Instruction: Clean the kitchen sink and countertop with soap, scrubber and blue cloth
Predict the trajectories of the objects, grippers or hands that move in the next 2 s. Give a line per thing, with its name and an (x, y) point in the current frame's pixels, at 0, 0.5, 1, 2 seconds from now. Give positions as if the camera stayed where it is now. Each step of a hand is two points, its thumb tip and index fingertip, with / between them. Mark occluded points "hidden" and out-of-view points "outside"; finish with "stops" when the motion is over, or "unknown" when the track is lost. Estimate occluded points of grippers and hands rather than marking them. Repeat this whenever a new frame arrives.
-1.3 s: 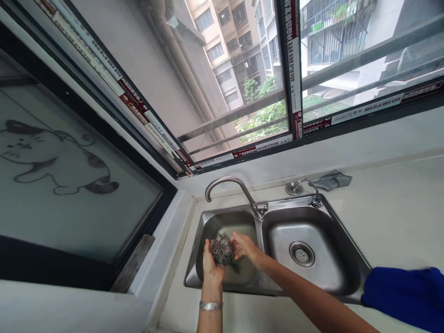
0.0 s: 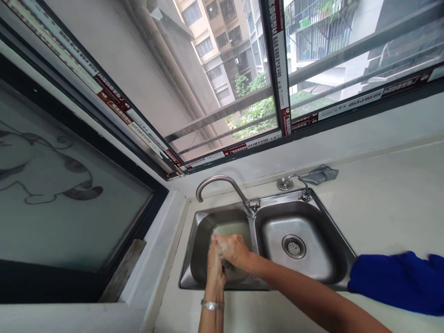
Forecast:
steel wool scrubber: (225, 265) (226, 255) (223, 253) (219, 255)
left hand: (215, 240)/(223, 246) (215, 239)/(224, 239) (216, 251)/(217, 244) (212, 255)/(213, 249)
right hand: (218, 245)/(219, 248) (221, 239)/(222, 244) (228, 256)/(222, 249) (222, 268)/(217, 246)

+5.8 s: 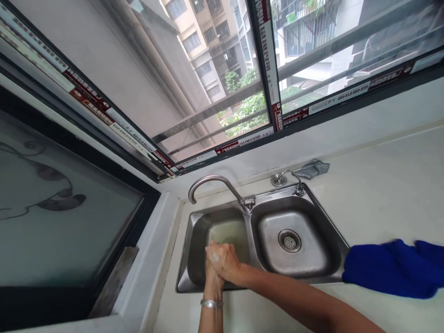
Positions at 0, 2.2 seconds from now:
left hand: (216, 242)/(221, 250) (222, 240)/(221, 240)
right hand: (212, 247)/(213, 251) (236, 235)/(234, 230)

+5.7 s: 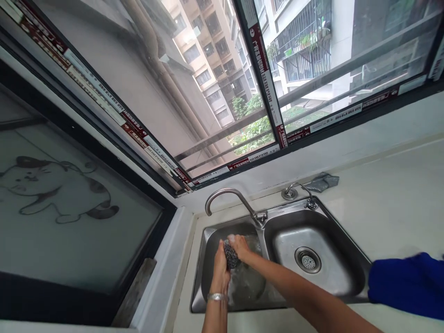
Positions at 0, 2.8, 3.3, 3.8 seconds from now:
steel wool scrubber: (231, 254) hidden (237, 268) (225, 263)
right hand: (229, 238)/(228, 247) (224, 250)/(224, 255) (225, 244)/(228, 254) (229, 260)/(229, 258)

